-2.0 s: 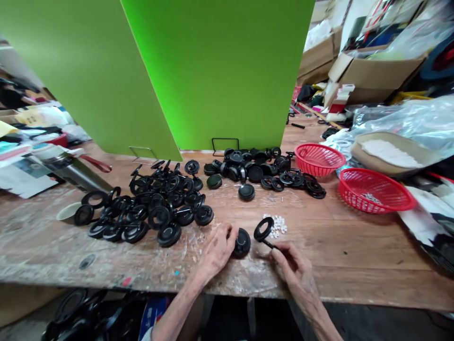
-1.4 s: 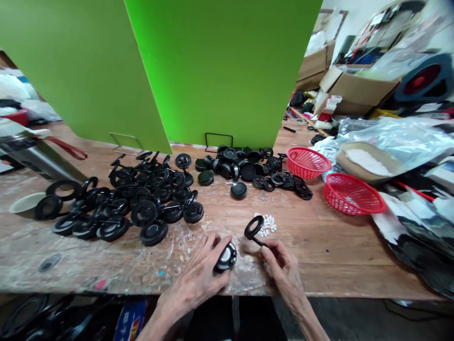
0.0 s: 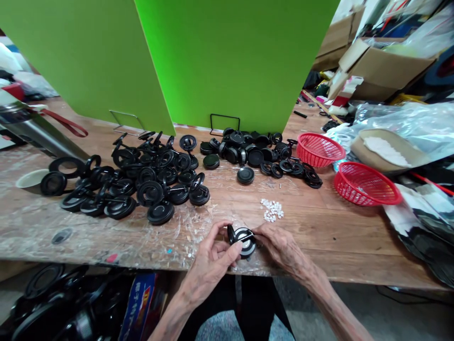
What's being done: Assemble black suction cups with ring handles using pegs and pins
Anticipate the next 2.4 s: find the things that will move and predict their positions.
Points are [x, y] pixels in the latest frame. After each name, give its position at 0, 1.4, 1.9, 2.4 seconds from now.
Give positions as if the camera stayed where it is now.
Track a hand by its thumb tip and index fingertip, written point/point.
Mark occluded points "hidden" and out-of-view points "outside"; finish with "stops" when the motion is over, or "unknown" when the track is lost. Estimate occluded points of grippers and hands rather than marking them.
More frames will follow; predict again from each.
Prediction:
black suction cup: [243, 243] [243, 240] [251, 241] [254, 247]
small metal pin: hidden hidden [272, 215] [261, 233]
left hand: [241, 244]/[232, 226] [241, 247]/[230, 228] [225, 226]/[227, 226] [232, 234]/[233, 231]
right hand: [259, 238]/[252, 240] [282, 185]/[276, 182] [276, 214]/[271, 213] [268, 238]/[263, 242]

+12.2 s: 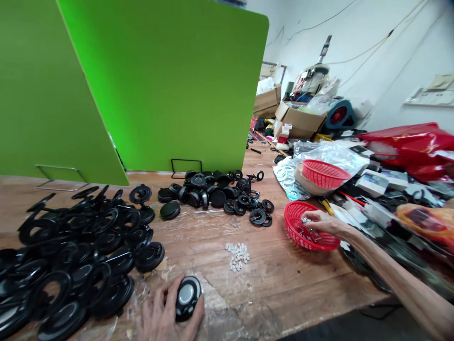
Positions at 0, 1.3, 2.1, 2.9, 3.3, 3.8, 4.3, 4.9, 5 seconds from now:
black suction cup: [187, 296] [196, 304] [210, 291] [214, 289] [210, 287] [211, 296] stops
black suction cup: hidden hidden [204, 202] [203, 208] [204, 229] [204, 229] [189, 253] [190, 246] [190, 246]
handful of metal pins: [306, 222] [262, 256] [259, 254] stops
left hand: [191, 294]/[183, 276] [197, 317]/[189, 280] [218, 296]/[201, 284] [221, 294]/[204, 279] [216, 291]/[203, 278] [218, 300]/[206, 285] [218, 293]/[204, 282] [201, 273]/[188, 257] [199, 274]/[188, 259]
right hand: [304, 207]/[303, 209] [288, 286]/[284, 271] [262, 281]/[258, 286] [202, 212]/[207, 208] [230, 214]/[228, 213] [235, 232]/[233, 233] [195, 243]/[195, 242] [264, 216]/[260, 217] [262, 217]/[260, 216]

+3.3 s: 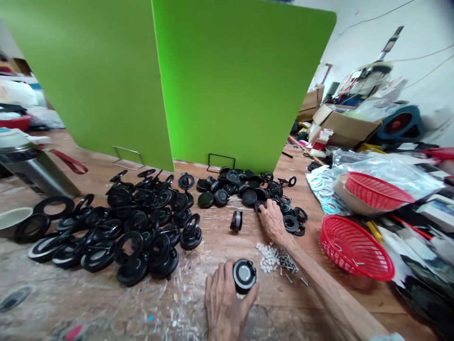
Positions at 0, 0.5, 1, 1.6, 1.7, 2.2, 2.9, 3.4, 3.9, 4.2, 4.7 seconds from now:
black suction cup: [236, 222] [236, 222] [224, 240] [228, 234] stops
black ring handle: hidden hidden [295, 224] [296, 221] [294, 220] [293, 222] [232, 310] [229, 335] outside outside outside
left hand: [248, 282]/[237, 266] [251, 290]/[240, 273] [250, 283]/[238, 270] [239, 261]/[227, 243] [238, 261]/[227, 245] [247, 257]/[243, 249] [245, 295]/[240, 273] unknown
right hand: [263, 212]/[261, 212] [271, 231]/[267, 231] [231, 233]/[231, 231] [297, 222]/[292, 222] [296, 223]/[292, 221] [298, 219]/[292, 223] [237, 307]/[228, 286] unknown

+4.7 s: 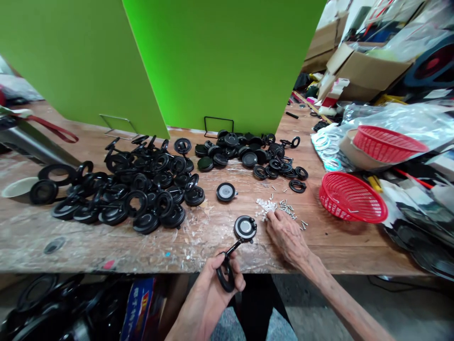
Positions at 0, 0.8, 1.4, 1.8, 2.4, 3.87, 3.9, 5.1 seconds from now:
black suction cup: [245, 228] [245, 228] [245, 228] [245, 228] [243, 236] [237, 242] [237, 242] [245, 248]
black ring handle: [226, 271] [226, 260] [230, 281] [232, 290] [274, 250] [228, 240] [228, 241] [225, 245]
small white peg: hidden [259, 235] [247, 247] [250, 257] hidden hidden hidden hidden
left hand: [225, 254]/[233, 255] [237, 264]/[235, 257] [233, 264]/[247, 280] [234, 268]/[251, 292] [249, 244]/[247, 224] [235, 250]/[229, 228] [235, 250]/[229, 228] [217, 231]/[225, 235]
right hand: [273, 223]/[268, 223] [263, 239]/[260, 237] [252, 251]/[252, 249] [252, 265]/[250, 257] [297, 244]/[295, 247] [251, 247]/[247, 238] [251, 248]/[247, 239] [269, 239]/[269, 245]

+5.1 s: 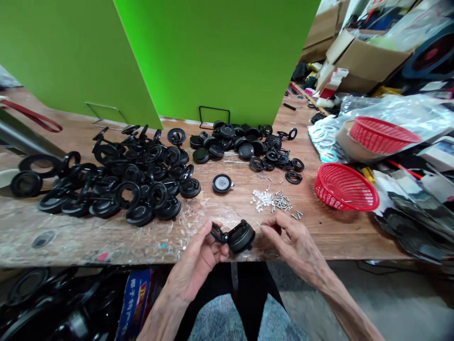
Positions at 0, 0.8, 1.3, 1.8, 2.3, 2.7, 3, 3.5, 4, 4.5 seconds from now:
black suction cup: [241, 238] [228, 233] [231, 230] [232, 226] [229, 229] [226, 227] [226, 230] [227, 231] [229, 234] [228, 237]
black ring handle: [221, 234] [216, 231] [220, 227] [222, 223] [216, 229] [218, 229] [217, 232] [215, 234] [208, 232] [208, 236]
small metal pin: [258, 224] [238, 227] hidden hidden hidden hidden hidden hidden hidden hidden
small metal pin: hidden hidden hidden hidden hidden hidden hidden [255, 215] [249, 220] [237, 227]
left hand: [213, 222]/[221, 226] [223, 235]/[215, 222] [228, 234]/[221, 216] [229, 231]/[223, 213] [223, 238]/[217, 220] [227, 240]/[220, 221] [222, 242]/[215, 223] [221, 240]/[213, 224] [199, 221]/[211, 226] [205, 226]/[210, 227]
right hand: [265, 229]/[265, 234] [244, 233]/[239, 227] [242, 237]/[232, 225] [240, 236]/[232, 222] [252, 230]/[245, 220] [239, 234]/[234, 232] [239, 231]/[234, 232] [261, 220]/[257, 221] [255, 223]/[253, 227] [242, 232]/[243, 235]

